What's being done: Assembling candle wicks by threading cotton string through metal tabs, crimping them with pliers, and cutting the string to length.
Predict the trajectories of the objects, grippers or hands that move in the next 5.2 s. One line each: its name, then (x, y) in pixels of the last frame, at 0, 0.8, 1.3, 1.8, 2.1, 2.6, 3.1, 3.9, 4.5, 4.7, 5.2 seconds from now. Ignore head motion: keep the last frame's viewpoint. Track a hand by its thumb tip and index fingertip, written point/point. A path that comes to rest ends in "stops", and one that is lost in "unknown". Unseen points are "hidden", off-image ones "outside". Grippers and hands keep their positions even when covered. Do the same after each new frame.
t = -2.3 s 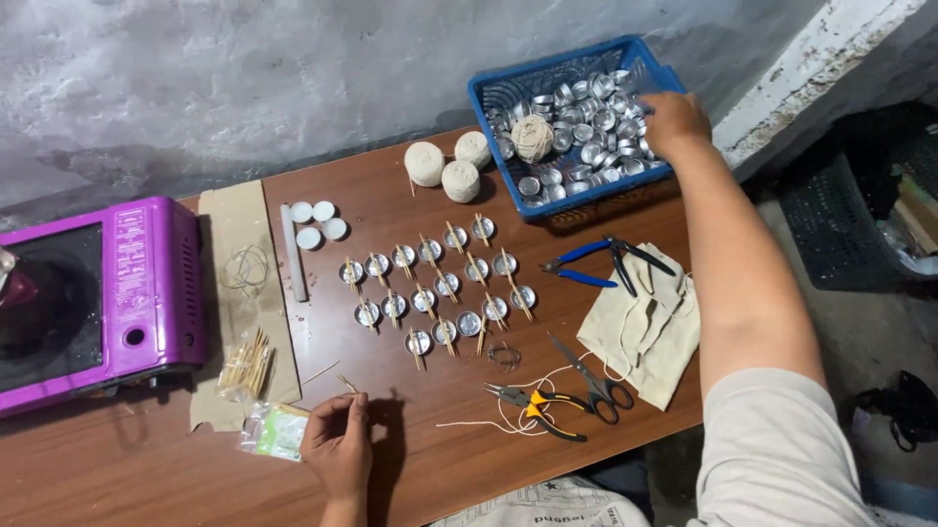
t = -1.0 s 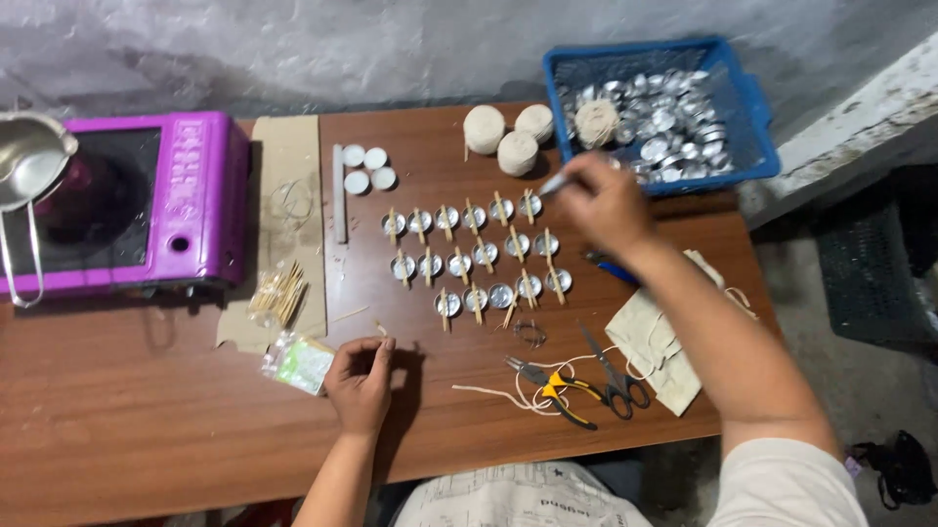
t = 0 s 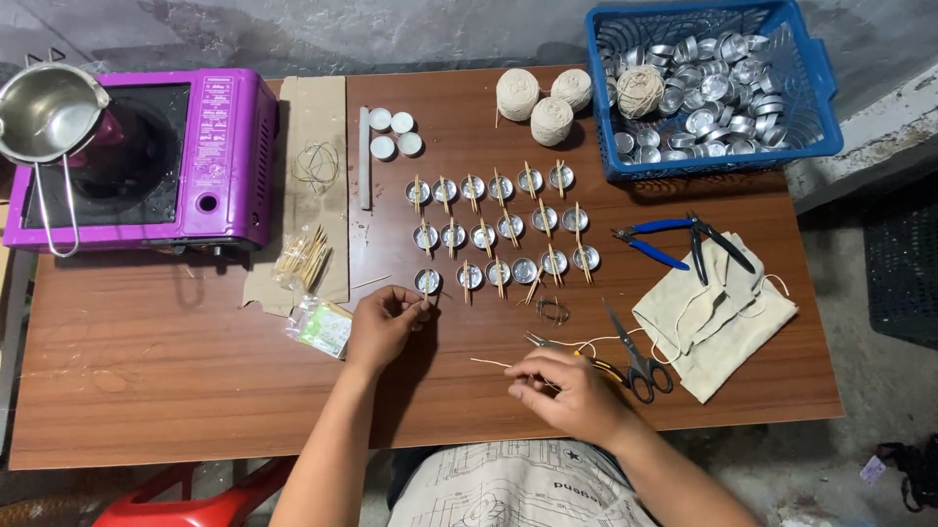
left hand: (425, 304)/(421, 305) (424, 291)/(398, 297) (434, 298)/(415, 297) (438, 295)/(421, 297) (439, 297)/(423, 298) (435, 294)/(424, 295) (434, 292)/(431, 295) (430, 295)/(430, 299) (429, 297)/(428, 304) (429, 296)/(424, 310) (430, 293)/(419, 318)
right hand: (512, 391)/(507, 378) (480, 435)/(473, 423) (477, 437)/(469, 424) (477, 434)/(469, 423) (476, 433)/(469, 421) (477, 431)/(470, 419) (477, 429)/(471, 417) stops

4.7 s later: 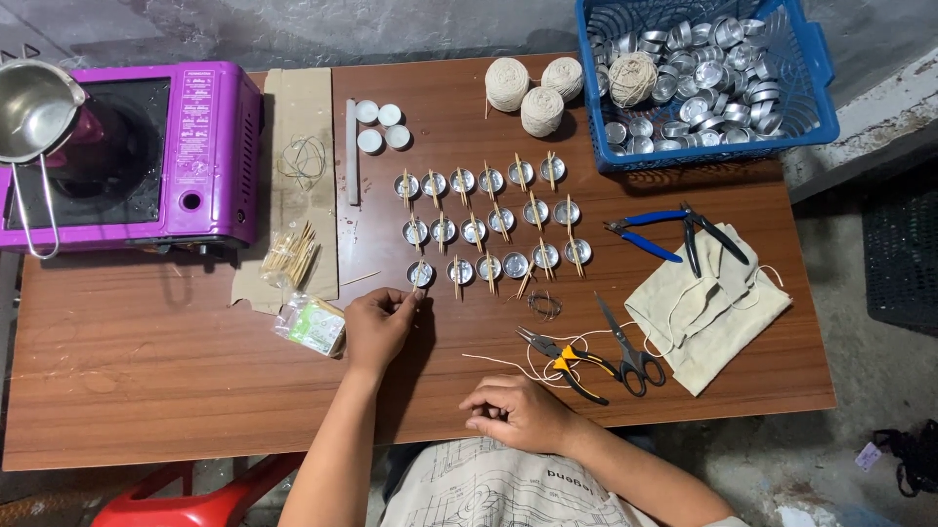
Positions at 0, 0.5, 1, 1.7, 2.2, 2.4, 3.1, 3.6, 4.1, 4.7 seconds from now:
length of white cotton string: (531, 370) (531, 370) (531, 370) (531, 370) (531, 370) (531, 370) (533, 371) (531, 373) (531, 372) (507, 402)
left hand: (418, 293)/(414, 308) (420, 290)/(408, 315) (431, 293)/(408, 319) (443, 340)/(434, 342) (489, 367)/(489, 351) (492, 375)/(488, 355) (494, 359)/(495, 358) (484, 371)/(482, 363) (480, 381)/(473, 383) (444, 425)/(452, 428)
right hand: (467, 422)/(461, 409) (467, 424)/(462, 410) (467, 423)/(461, 409) (539, 364)/(534, 347) (562, 331)/(559, 312) (543, 325)/(543, 309) (583, 388)/(587, 350) (568, 391)/(575, 356) (668, 357)/(674, 338) (538, 385)/(529, 380)

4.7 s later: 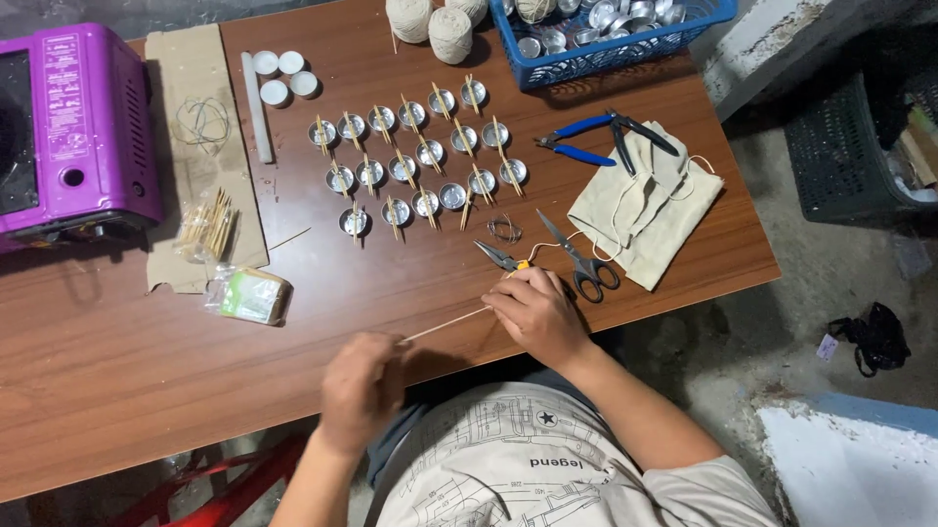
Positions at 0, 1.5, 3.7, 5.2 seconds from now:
yellow and black pliers: (522, 268) (614, 215) stops
length of white cotton string: (462, 319) (473, 296) (368, 281) (465, 282)
left hand: (398, 353)/(406, 352) (381, 347)/(373, 339) (66, 412)/(86, 403) (304, 339)/(300, 351)
right hand: (494, 304)/(483, 299) (608, 232)/(620, 209) (542, 211)/(536, 209) (599, 241)/(592, 238)

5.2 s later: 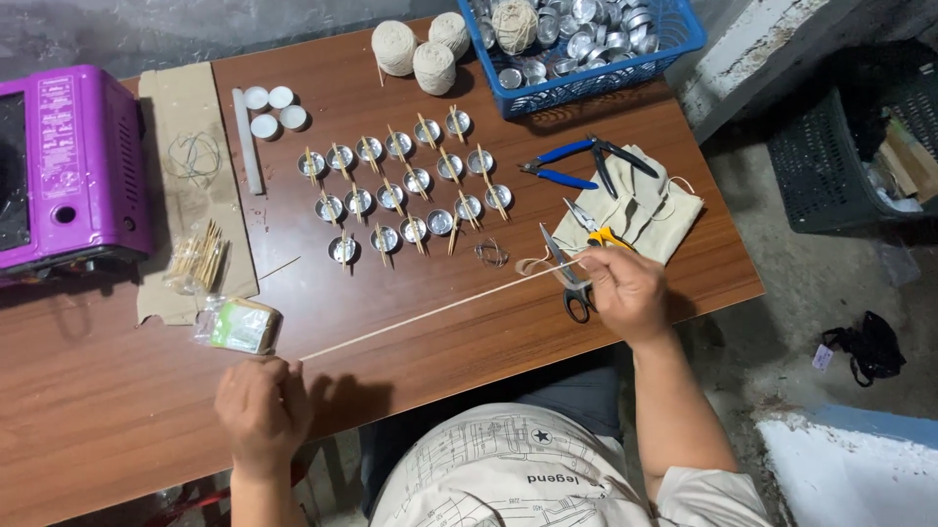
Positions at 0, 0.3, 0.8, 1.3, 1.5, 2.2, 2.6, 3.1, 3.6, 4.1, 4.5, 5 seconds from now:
length of white cotton string: (454, 305) (459, 298) (488, 294) (484, 295) (459, 320) (462, 323) stops
pair of wooden toothpicks: hidden hidden hidden hidden hidden hidden hidden (208, 214) (184, 220) (225, 247) hidden hidden
left hand: (295, 366)/(291, 378) (345, 359)/(341, 356) (442, 347)/(436, 346) (427, 343)/(422, 350) (408, 340)/(403, 349) (229, 251)/(220, 247) (209, 248)/(197, 241) (211, 226)/(205, 218) (180, 204)/(174, 197) (226, 228)/(220, 219) (216, 244)/(210, 240) (216, 247)/(211, 247)
right hand: (583, 261)/(577, 258) (557, 261)/(559, 245) (451, 349)/(440, 344) (459, 325)/(459, 331) (474, 310)/(473, 317) (472, 319)/(471, 321) stops

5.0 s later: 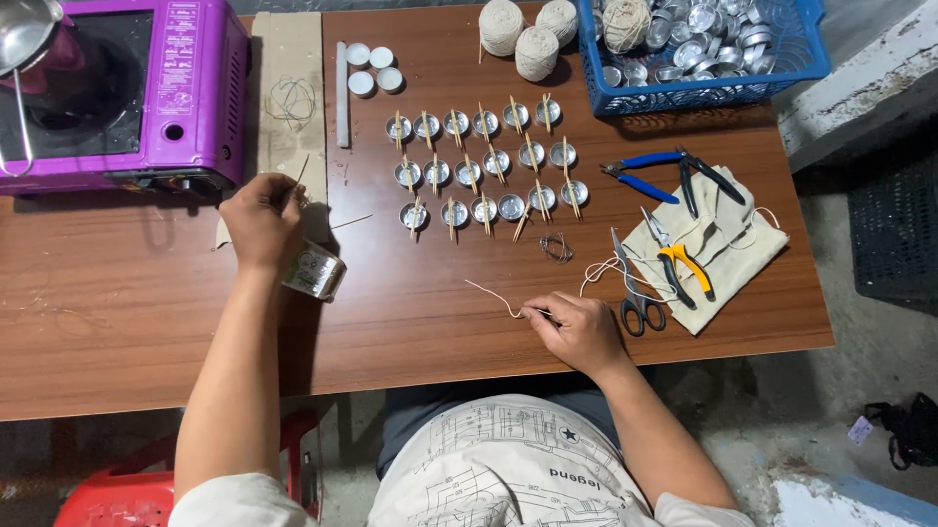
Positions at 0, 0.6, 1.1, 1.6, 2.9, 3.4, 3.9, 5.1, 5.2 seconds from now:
length of white cotton string: (514, 315) (514, 315) (514, 314) (513, 313) (513, 310) (513, 312) (506, 303) (576, 288) (576, 289)
pair of wooden toothpicks: hidden hidden hidden (339, 205) (408, 278) (407, 277) (430, 285) (498, 317) (499, 321)
left hand: (298, 189)/(295, 188) (294, 181)/(281, 151) (291, 180)/(283, 147) (348, 216)/(338, 195) (401, 280)/(388, 253) (405, 280)/(393, 257) (432, 294)/(416, 273) (503, 335)/(501, 316) (502, 335)/(500, 318)
right hand: (526, 309)/(527, 308) (526, 309)/(527, 309) (526, 310)/(527, 309) (526, 309)/(526, 309) (525, 309)/(525, 307) (525, 310)/(525, 308) (511, 306)/(508, 294) (512, 299)/(505, 303) (510, 302)/(502, 307)

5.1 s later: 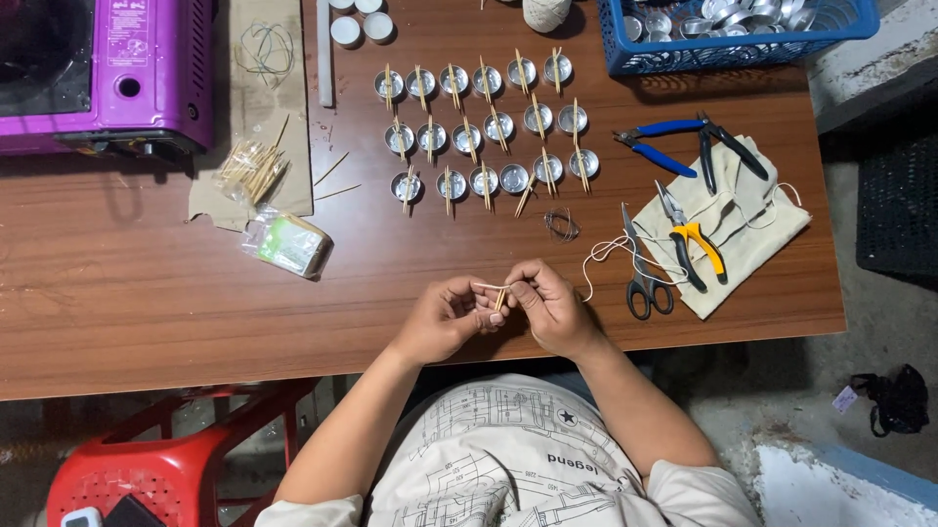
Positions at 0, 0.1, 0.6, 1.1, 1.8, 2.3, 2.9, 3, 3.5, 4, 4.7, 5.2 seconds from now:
pair of wooden toothpicks: (500, 299) (500, 302) (497, 299) (498, 302) (496, 299) (493, 306) (496, 293) (497, 293) (495, 291) (489, 281) stops
left hand: (504, 318)/(503, 297) (504, 318)/(502, 300) (500, 316)/(500, 293) (499, 318)/(501, 299) (497, 313)/(502, 295) (498, 312)/(500, 293) (496, 306)/(496, 286) (497, 307)/(497, 287) (496, 305)/(495, 286) (487, 295)/(473, 287) (488, 293)/(483, 278) (489, 296)/(486, 278)
right hand: (515, 279)/(507, 284) (513, 283)/(505, 288) (507, 288)/(498, 296) (511, 287)/(500, 291) (512, 288)/(493, 282) (502, 298)/(486, 288) (491, 305)/(503, 303) (494, 302)/(509, 303) (499, 286)/(498, 287) (497, 286)/(490, 290) stops

